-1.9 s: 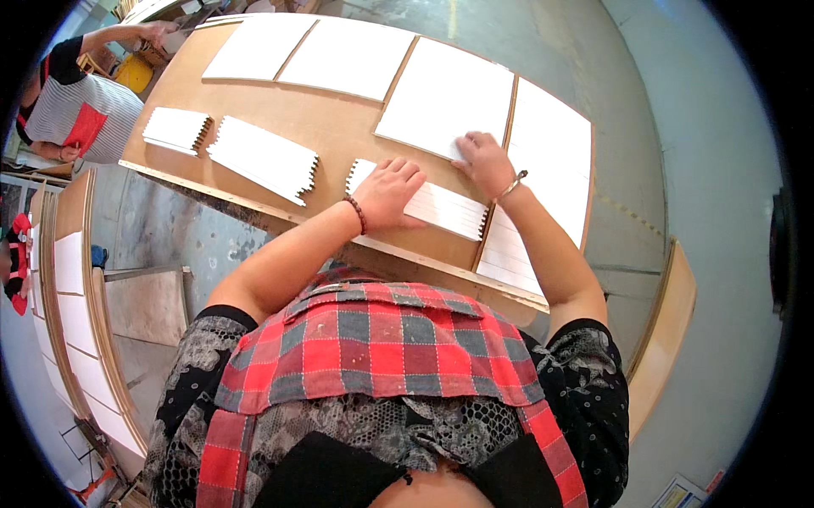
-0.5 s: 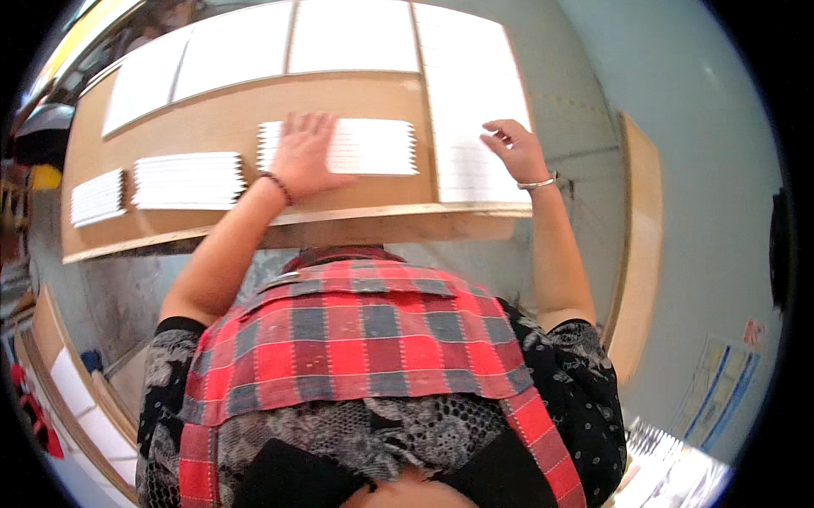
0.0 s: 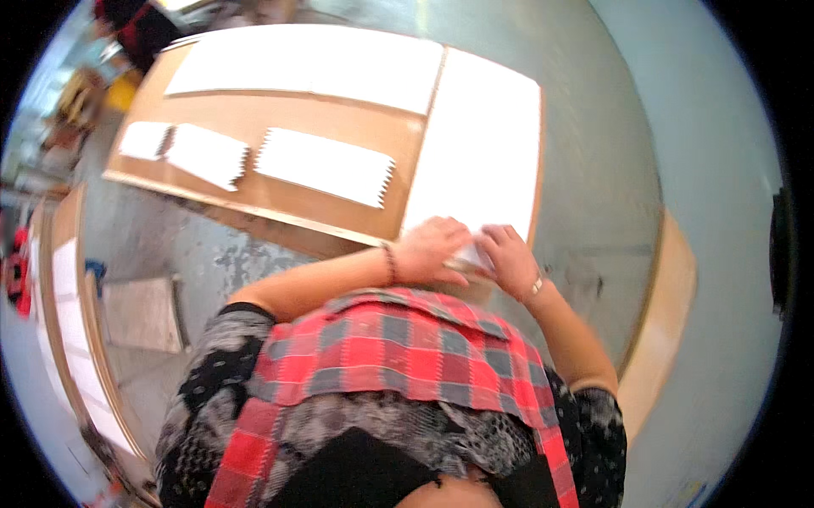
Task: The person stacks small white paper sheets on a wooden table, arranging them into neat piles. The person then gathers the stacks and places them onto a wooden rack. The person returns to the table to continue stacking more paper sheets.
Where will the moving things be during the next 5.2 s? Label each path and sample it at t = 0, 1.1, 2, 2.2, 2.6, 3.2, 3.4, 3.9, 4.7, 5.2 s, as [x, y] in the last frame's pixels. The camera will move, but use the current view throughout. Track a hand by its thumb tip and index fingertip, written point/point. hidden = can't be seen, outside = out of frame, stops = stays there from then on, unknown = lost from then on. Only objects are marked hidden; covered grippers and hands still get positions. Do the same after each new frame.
stack of white strips: [463, 260] [471, 243] [470, 238] [472, 239] [472, 231] [473, 213] [478, 211] [479, 207] [461, 192] [497, 193]
left hand: [461, 284]/[469, 241] [485, 254]/[484, 233] [471, 250]/[465, 222] [472, 251]/[467, 224] [469, 250]/[469, 214] [479, 227]/[480, 183] [477, 230]/[477, 180] [479, 230]/[481, 173] [434, 225]/[426, 158] [217, 228]/[208, 206]
right hand: [476, 269]/[479, 238] [494, 247]/[486, 232] [498, 174]/[501, 170] [508, 175]/[511, 162] [495, 207]/[495, 194] [498, 212]/[493, 200] [505, 164]/[504, 150] [495, 176]/[492, 165] [487, 235]/[498, 176] [370, 204]/[391, 152]

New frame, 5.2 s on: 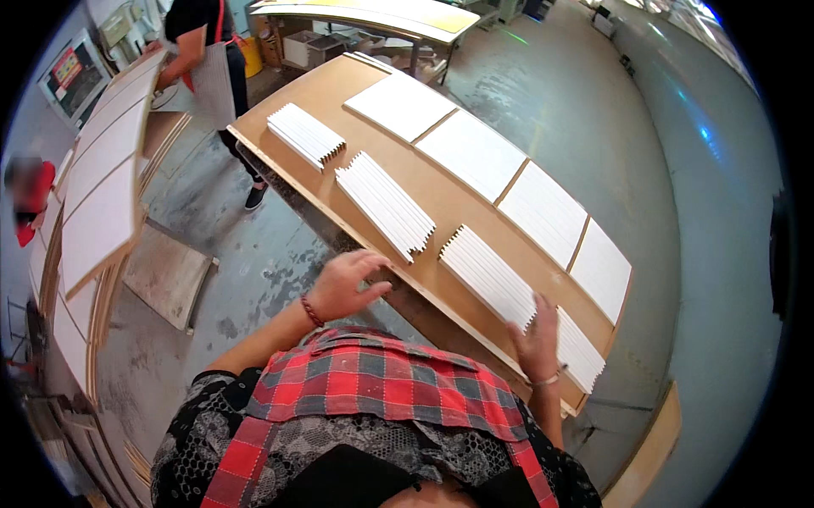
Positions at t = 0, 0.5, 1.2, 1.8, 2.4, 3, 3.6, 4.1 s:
stack of white strips: hidden hidden hidden [360, 123] [363, 122] [369, 115] stops
left hand: [386, 286]/[386, 263] [295, 196]/[296, 140] [295, 177]/[319, 137] [380, 155]/[383, 141] [378, 148]/[383, 131] [383, 140]/[391, 118] [385, 142]/[397, 117] [383, 139]/[395, 108]
right hand: [508, 325]/[538, 295] [369, 236]/[401, 181] [377, 240]/[406, 198] [387, 157]/[394, 154] [401, 142]/[402, 135] [412, 130]/[413, 126] [424, 121]/[429, 117] [405, 116]/[408, 117]

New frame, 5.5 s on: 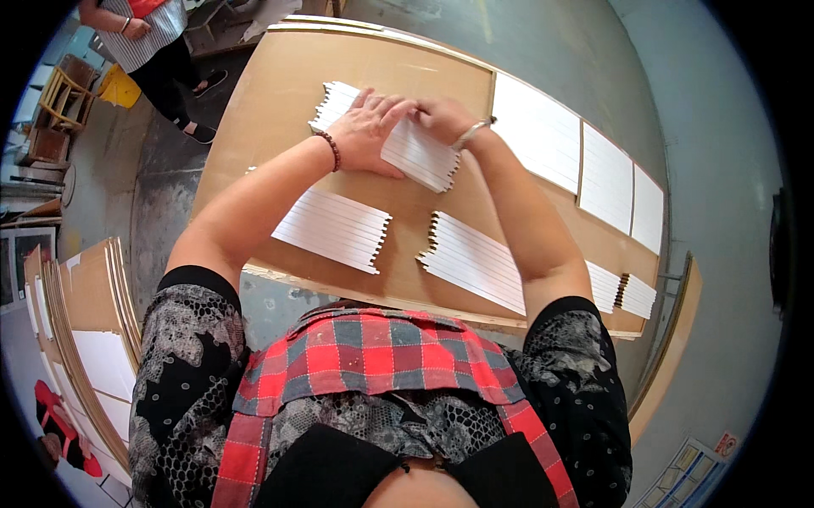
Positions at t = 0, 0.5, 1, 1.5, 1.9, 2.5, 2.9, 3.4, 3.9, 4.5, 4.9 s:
stack of white strips: [387, 136] [350, 133] [343, 130] stops
stack of white strips: hidden hidden [517, 177] [521, 170] [513, 158] [510, 147] [511, 140] [507, 145] [508, 185] stops
left hand: [398, 168]/[411, 100] [349, 161]/[360, 95] [507, 189]/[510, 169] [512, 177]/[514, 156] [517, 172]/[516, 144] [511, 162]/[514, 125] [506, 161]/[508, 119] [495, 165]/[501, 123] [484, 202]/[507, 162] [489, 205]/[516, 158] [492, 203]/[519, 152]
right hand: [412, 113]/[410, 111] [577, 193]/[580, 189] [524, 185]/[525, 179] [534, 150]/[532, 143] [527, 151]/[527, 147] [522, 143]/[521, 136] [516, 122]/[518, 119] [574, 163]/[572, 153] [584, 218]/[584, 215] [598, 208]/[602, 197] [526, 168]/[519, 169]

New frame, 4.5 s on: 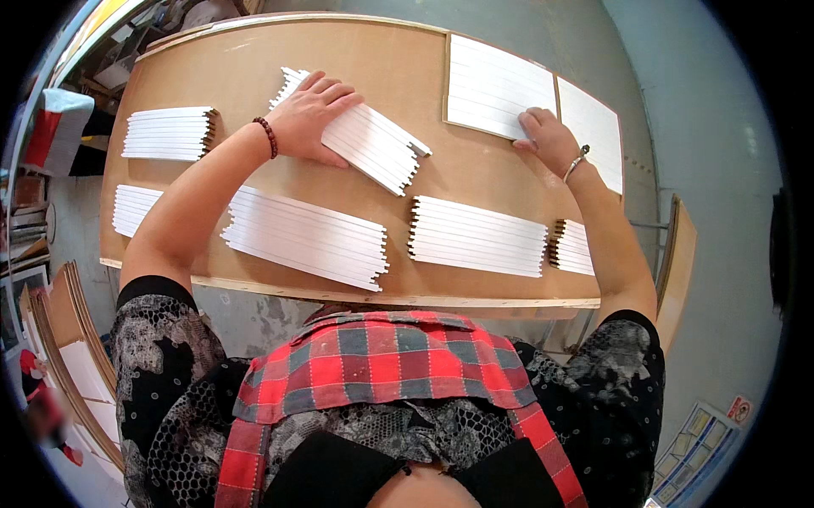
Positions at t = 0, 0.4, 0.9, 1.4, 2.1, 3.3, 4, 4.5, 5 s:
stack of white strips: [348, 132] [343, 129] [321, 126] stops
stack of white strips: hidden hidden hidden [487, 124] [495, 114] [493, 97] [492, 151] [503, 163] [517, 164]
left hand: [338, 159]/[361, 96] [340, 157]/[358, 87] [329, 161]/[346, 79] [491, 136]/[485, 120] [486, 127]/[478, 103] [489, 114]/[486, 72] [459, 165]/[479, 124] [473, 176]/[493, 124] [480, 175]/[513, 118]
right hand: [518, 137]/[522, 121] [386, 104]/[385, 108] [523, 149]/[526, 132] [499, 127]/[498, 118] [502, 104]/[502, 99] [491, 80]/[489, 76] [588, 178]/[589, 172] [555, 148]/[554, 137] [539, 137]/[537, 136]

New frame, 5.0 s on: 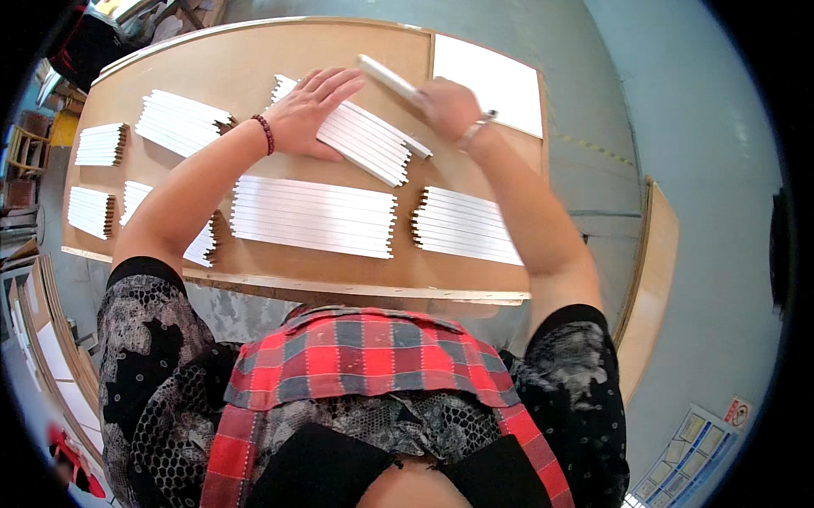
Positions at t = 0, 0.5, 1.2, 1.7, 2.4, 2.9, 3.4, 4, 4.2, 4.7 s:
stack of white strips: [348, 130] [351, 131] [341, 102] [318, 97] stops
stack of white strips: hidden hidden hidden hidden [488, 118] [469, 105] [473, 93] [473, 89] [470, 84] [464, 79]
left hand: [337, 151]/[360, 83] [335, 157]/[361, 95] [342, 131]/[337, 68] [310, 130]/[319, 64] [484, 121]/[486, 104] [463, 109]/[461, 89] [465, 102]/[466, 74] [473, 105]/[468, 71] [481, 109]/[473, 66] [473, 250]/[463, 218]
right hand: [418, 103]/[421, 104] [497, 116]/[501, 101] [437, 95]/[440, 91] [428, 105]/[439, 80] [500, 102]/[496, 92] [482, 82]/[482, 81] [486, 73]/[483, 61] [489, 91]/[485, 77] [476, 106]/[480, 69] [485, 102]/[499, 75]

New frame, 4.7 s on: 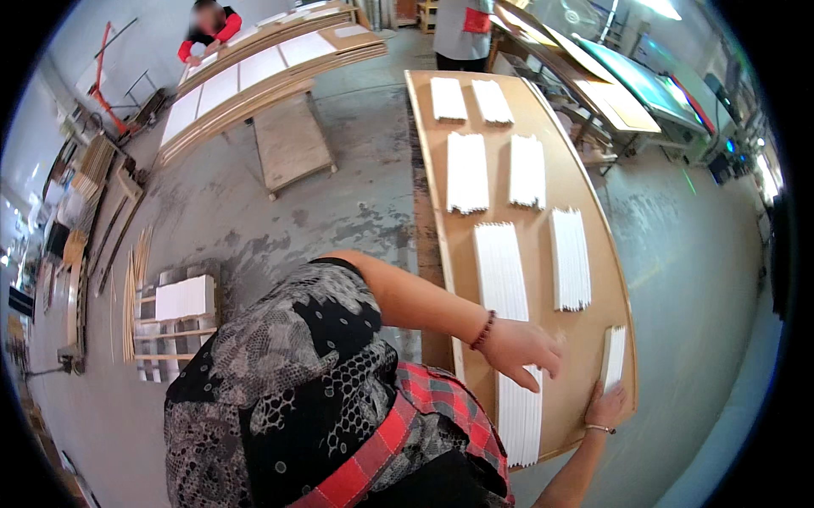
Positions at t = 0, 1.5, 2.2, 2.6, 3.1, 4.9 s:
stack of white strips: [613, 362] [613, 370] [387, 157] [302, 127] [258, 113] hidden
left hand: [532, 394]/[549, 378] [384, 315]/[390, 302] [322, 169]/[341, 166] [304, 123]/[313, 125] [259, 104]/[269, 105] [257, 169]/[257, 175]
right hand: [604, 385]/[626, 384] [594, 389]/[611, 394] [380, 197]/[393, 186] [309, 152]/[320, 123] [273, 127]/[276, 108] [263, 54]/[267, 50]

